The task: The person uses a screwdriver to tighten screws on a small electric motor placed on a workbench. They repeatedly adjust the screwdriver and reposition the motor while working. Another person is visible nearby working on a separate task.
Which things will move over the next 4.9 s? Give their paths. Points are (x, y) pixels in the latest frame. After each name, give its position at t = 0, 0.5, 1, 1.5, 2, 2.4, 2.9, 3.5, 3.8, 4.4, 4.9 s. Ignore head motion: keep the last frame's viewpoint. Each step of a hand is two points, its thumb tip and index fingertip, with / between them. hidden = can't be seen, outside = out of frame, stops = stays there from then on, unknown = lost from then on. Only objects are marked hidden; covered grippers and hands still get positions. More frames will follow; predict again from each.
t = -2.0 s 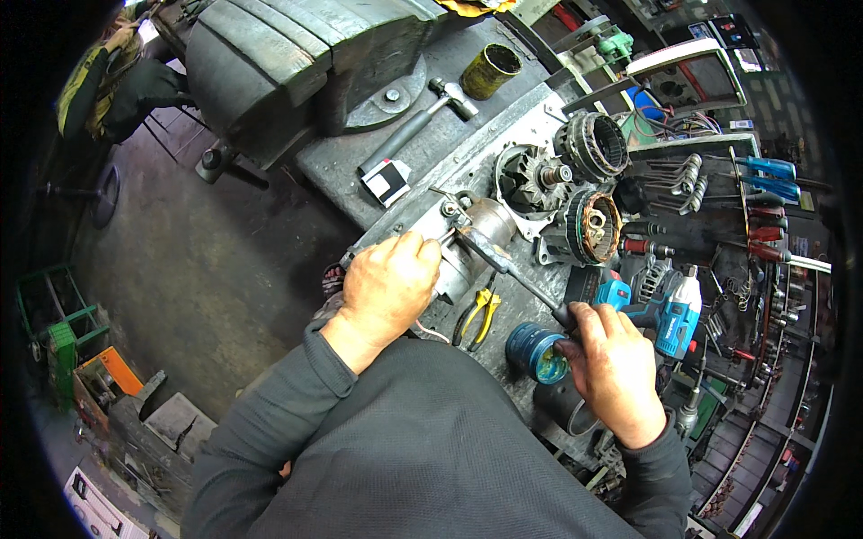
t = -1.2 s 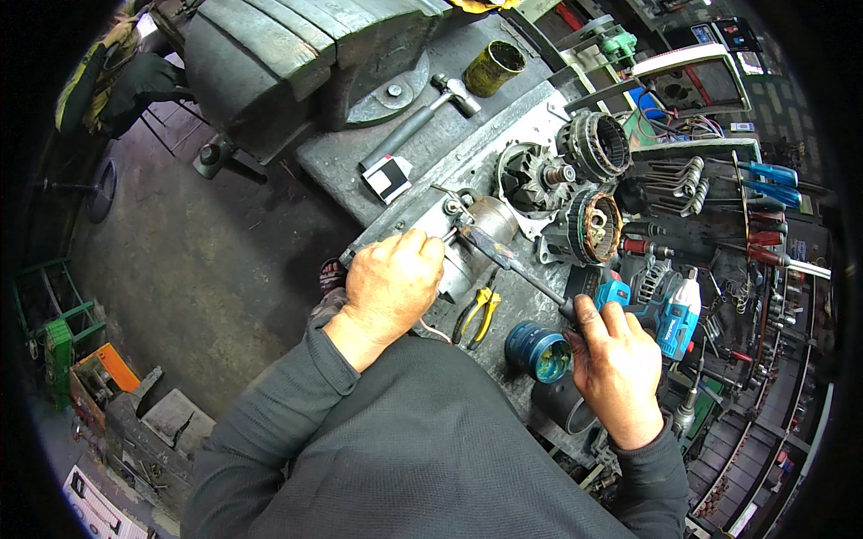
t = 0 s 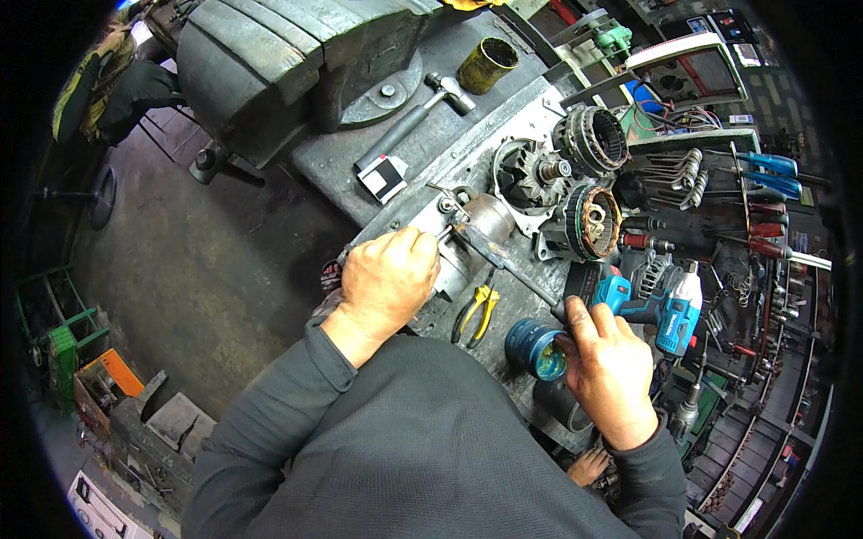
left hand: (433, 253)/(424, 251) (436, 251)/(427, 250) (440, 247)/(423, 242) (438, 245)/(421, 237) (444, 240)/(436, 233) (438, 239)/(425, 231) (436, 240)/(422, 233) (436, 241)/(423, 232) (441, 240)/(430, 231) (437, 234)/(431, 217) (434, 239)/(430, 229)

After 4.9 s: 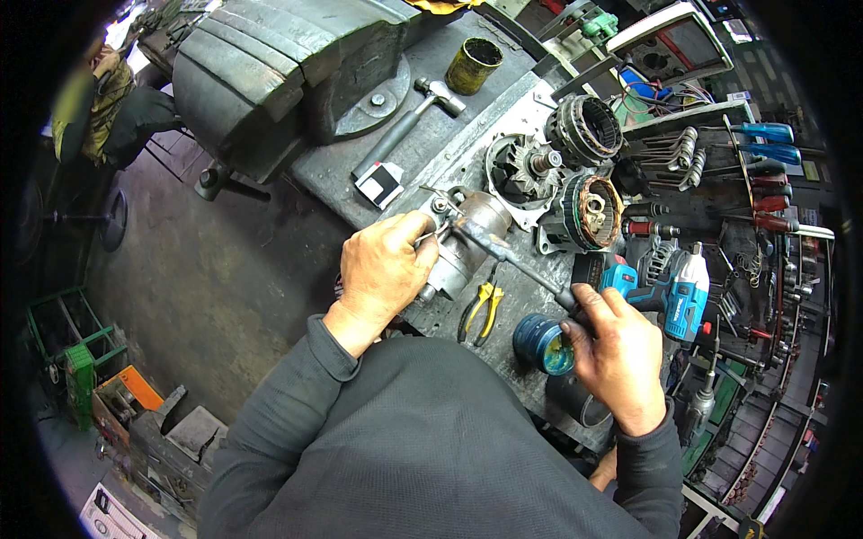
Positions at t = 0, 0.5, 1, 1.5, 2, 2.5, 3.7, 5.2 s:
soldering iron with black handle: (525, 267) (546, 258) (539, 259) (530, 258) (539, 235) (558, 208) (339, 280) (388, 365)
thin silver solder wire: (423, 239) (406, 236) (415, 246) (413, 262) hidden hidden hidden (239, 278)
short pinkish electrical wire: hidden hidden hidden hidden hidden hidden (266, 237) (236, 273)
left hand: (431, 239)/(426, 230) (420, 235)/(414, 228) (423, 245)/(417, 240) (418, 270)/(406, 250) (442, 278)/(418, 244) (318, 305)/(295, 282) (267, 257)/(269, 250) (254, 262)/(255, 262)
right hand: (571, 329)/(581, 289) (582, 326)/(595, 293) (569, 324)/(582, 293) (560, 318)/(572, 289) (571, 293)/(579, 267) (586, 276)/(592, 250) (337, 303)/(348, 300) (366, 416)/(378, 400)

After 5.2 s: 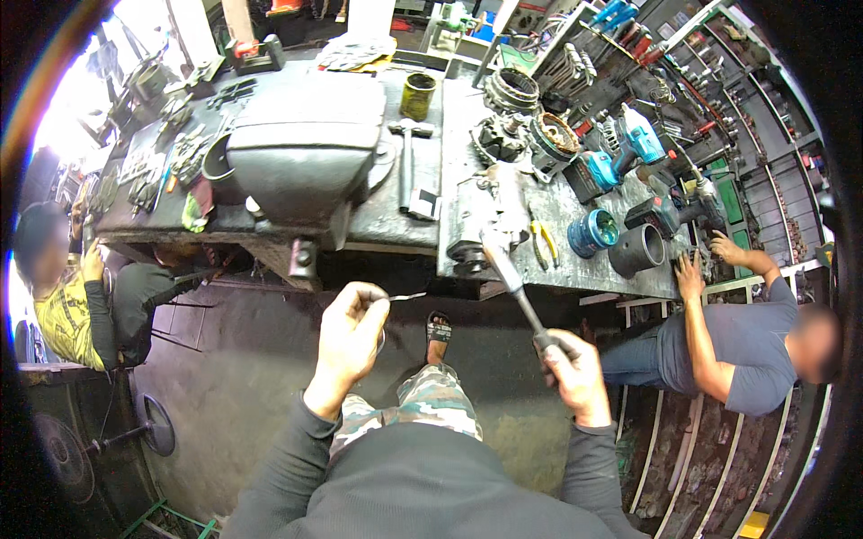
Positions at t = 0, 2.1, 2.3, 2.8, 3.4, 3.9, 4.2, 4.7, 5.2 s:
soldering iron with black handle: (526, 305) (555, 223) (555, 222) (554, 217) (558, 211) (558, 206) (557, 202) stops
thin silver solder wire: (376, 323) hidden (466, 268) (475, 266) (476, 268) (482, 268) (487, 274) (493, 280) (488, 257)
short pinkish electrical wire: (391, 298) (495, 224) (499, 226) (496, 223) (495, 222) (498, 221) (502, 223) (505, 228) (508, 228)
left hand: (383, 300)/(382, 301) (510, 260)/(510, 250) (501, 235)/(496, 227) (500, 232)/(494, 223) (501, 233)/(495, 223) (506, 233)/(502, 223) (516, 238)/(513, 228) (524, 241)/(520, 231) (496, 213)/(494, 208)
right hand: (541, 349)/(536, 337) (595, 242)/(597, 224) (595, 241)/(597, 222) (596, 235)/(598, 219) (599, 228)/(599, 206) (599, 223)/(597, 200) (601, 217)/(598, 195) (603, 215)/(597, 188) (602, 211)/(594, 186)

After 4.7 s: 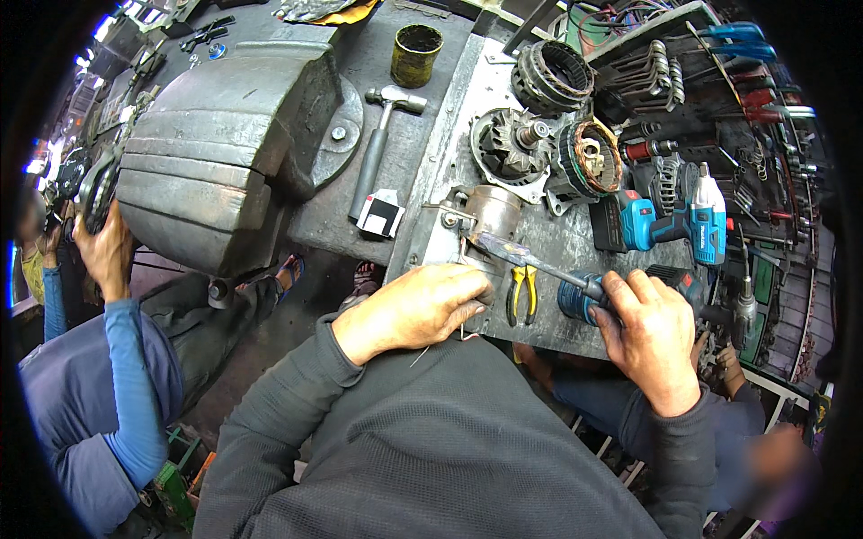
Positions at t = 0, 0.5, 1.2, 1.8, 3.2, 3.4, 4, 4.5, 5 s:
thin silver solder wire: (421, 354) (417, 336) (415, 237) (420, 237) (414, 234) (415, 234) (417, 233) (427, 231) (449, 236)
left hand: (480, 313)/(481, 298) (451, 277)/(451, 266) (424, 238)/(419, 237) (427, 237)/(421, 234) (424, 234)/(416, 236) (424, 234)/(417, 236) (426, 235)/(419, 237) (432, 235)/(426, 234) (444, 257)/(443, 244)
right hand: (599, 315)/(609, 279) (603, 304)/(610, 267) stops

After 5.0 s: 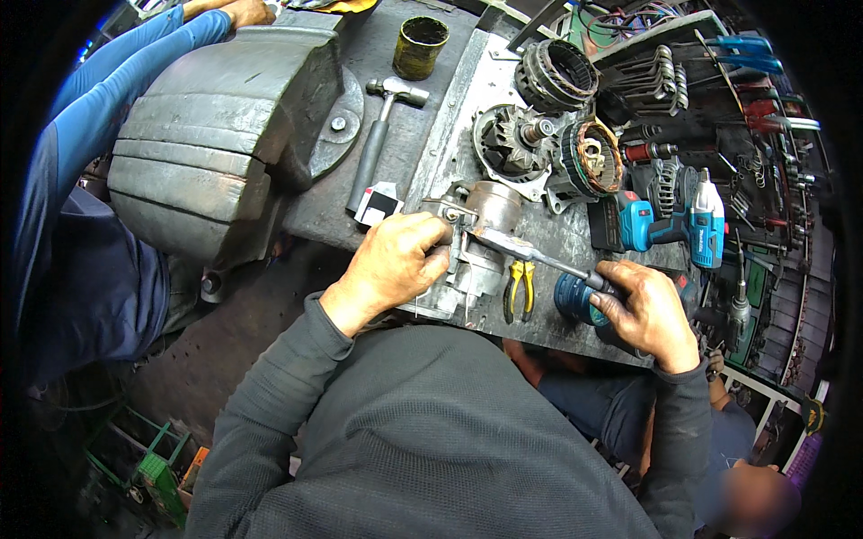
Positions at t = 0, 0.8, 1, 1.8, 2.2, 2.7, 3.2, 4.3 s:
left hand: (444, 252)/(443, 239) (440, 249)/(439, 242) (442, 247)/(441, 239) (407, 258)/(426, 239) (406, 263)/(421, 243) (388, 293)/(407, 275) (432, 247)/(432, 237) (444, 249)/(432, 242)

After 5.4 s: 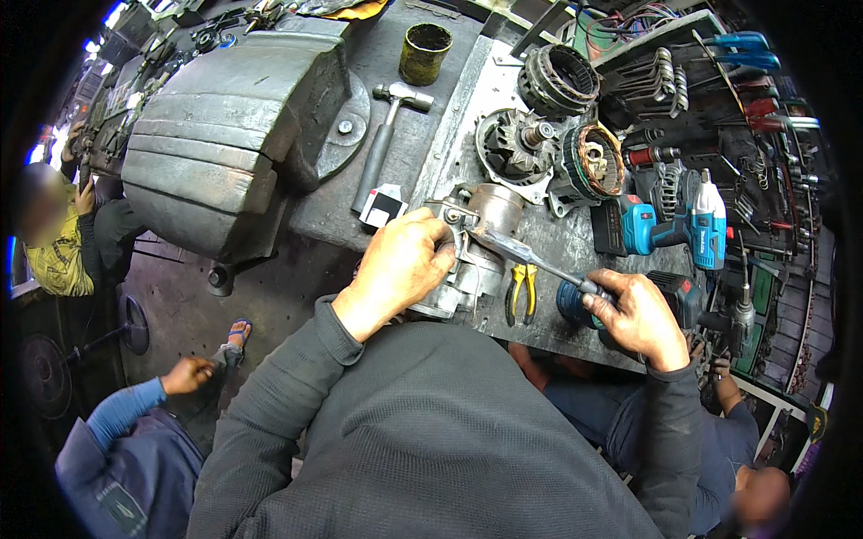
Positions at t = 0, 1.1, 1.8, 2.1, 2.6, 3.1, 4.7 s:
soldering iron with black handle: (547, 267) (543, 273) (542, 273) (537, 281) (541, 284) (532, 284) (537, 227)
short pinkish electrical wire: (476, 286) (476, 286) (476, 286) (476, 286) (470, 266) (436, 236) (395, 191)
left hand: (449, 251)/(439, 241) (445, 234)/(444, 231) (444, 233)/(441, 232) (437, 249)/(445, 234) (474, 280)/(443, 279) (411, 246)/(398, 244) (365, 213)/(369, 205)
right hand: (587, 302)/(591, 286) (581, 314)/(586, 296) (577, 315)/(585, 291) (568, 324)/(574, 306) (567, 330)/(574, 307) (553, 339)/(528, 312) (545, 277)/(520, 257)

